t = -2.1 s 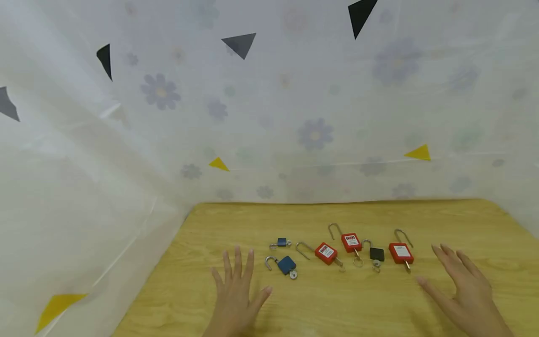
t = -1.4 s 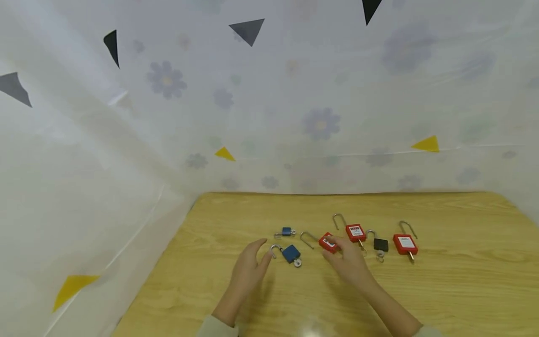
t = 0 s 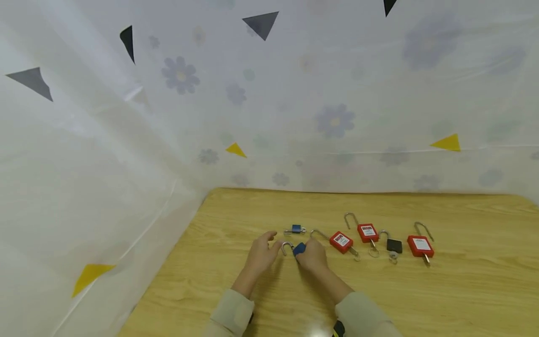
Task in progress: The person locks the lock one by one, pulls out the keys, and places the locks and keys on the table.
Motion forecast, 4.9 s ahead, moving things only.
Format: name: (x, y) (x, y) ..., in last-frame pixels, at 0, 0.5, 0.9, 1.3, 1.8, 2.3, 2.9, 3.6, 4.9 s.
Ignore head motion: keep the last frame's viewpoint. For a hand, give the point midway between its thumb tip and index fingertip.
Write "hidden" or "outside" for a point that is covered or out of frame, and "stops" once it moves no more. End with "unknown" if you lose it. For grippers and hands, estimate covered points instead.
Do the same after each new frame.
large blue padlock: (299, 249) (310, 256) (319, 264) (331, 274) (346, 281) (344, 283) (343, 285) (345, 283) (350, 283)
large blue padlock's silver key: hidden (315, 268) (324, 280) (334, 292) (349, 300) (347, 302) (346, 306) (346, 301) (351, 301)
left hand: (281, 237) (278, 238) (293, 240) (308, 240) (336, 246) (337, 246) (338, 252) (351, 252) (354, 256)
right hand: (304, 253) (314, 255) (322, 265) (334, 274) (350, 282) (349, 284) (348, 287) (349, 283) (354, 281)

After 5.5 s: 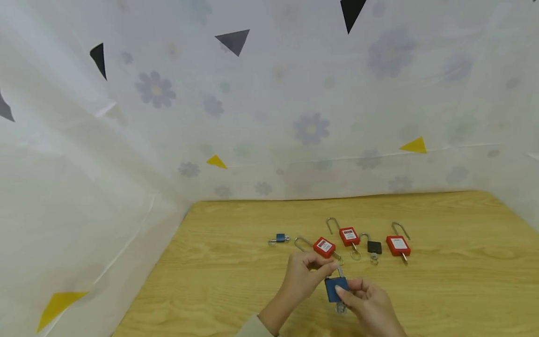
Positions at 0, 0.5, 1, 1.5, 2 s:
large blue padlock: (337, 288) (334, 284) (333, 286) (339, 270) (339, 266)
large blue padlock's silver key: (340, 307) (336, 303) (336, 304) (339, 289) (340, 286)
left hand: (339, 264) (338, 258) (338, 259) (328, 268) (343, 281)
right hand: (340, 285) (339, 284) (338, 283) (344, 267) (345, 259)

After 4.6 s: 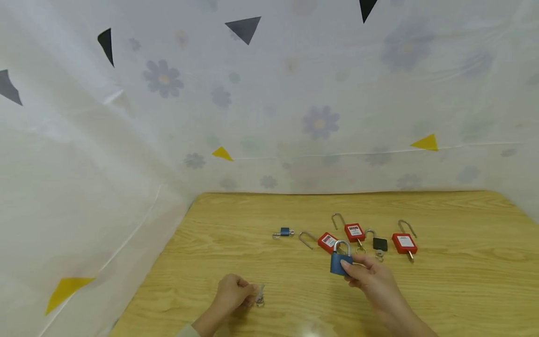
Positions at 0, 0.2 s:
large blue padlock: (341, 264) (328, 263)
left hand: (257, 291) (251, 278)
right hand: (345, 260) (332, 259)

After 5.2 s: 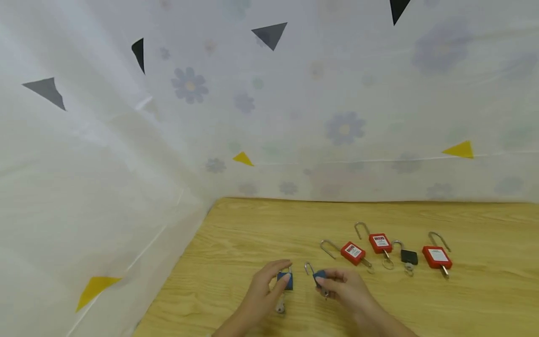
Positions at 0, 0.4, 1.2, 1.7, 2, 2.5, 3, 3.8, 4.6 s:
small blue padlock: (320, 277) (336, 288) (349, 292) (353, 297) (354, 298) (356, 301) (355, 300) (362, 279) (355, 267)
small blue padlock's silver key: (325, 293) (340, 305) (350, 310) (353, 314) (354, 315) (356, 318) (355, 315) (362, 296) (355, 284)
left hand: (293, 269) (327, 262) (353, 274) (360, 281) (359, 283) (362, 288) (359, 274) (363, 291) (357, 281)
right hand: (318, 279) (336, 287) (348, 292) (351, 296) (353, 296) (354, 300) (355, 297) (366, 273) (360, 258)

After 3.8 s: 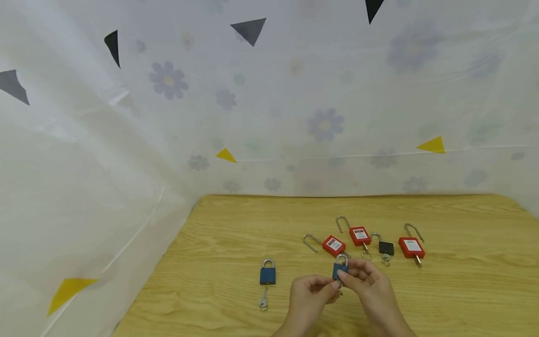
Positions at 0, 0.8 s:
small blue padlock: (340, 271) (333, 260)
small blue padlock's silver key: (339, 287) (333, 277)
right hand: (344, 266) (338, 251)

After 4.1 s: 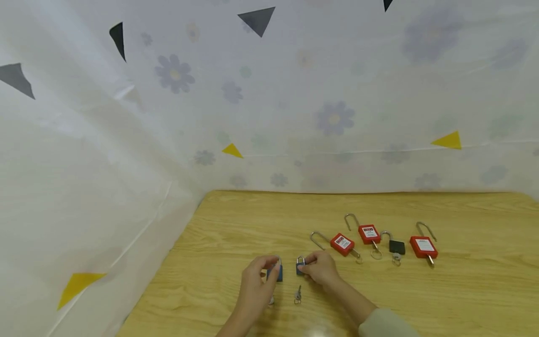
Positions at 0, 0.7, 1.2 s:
left hand: (282, 263) (274, 265) (259, 258)

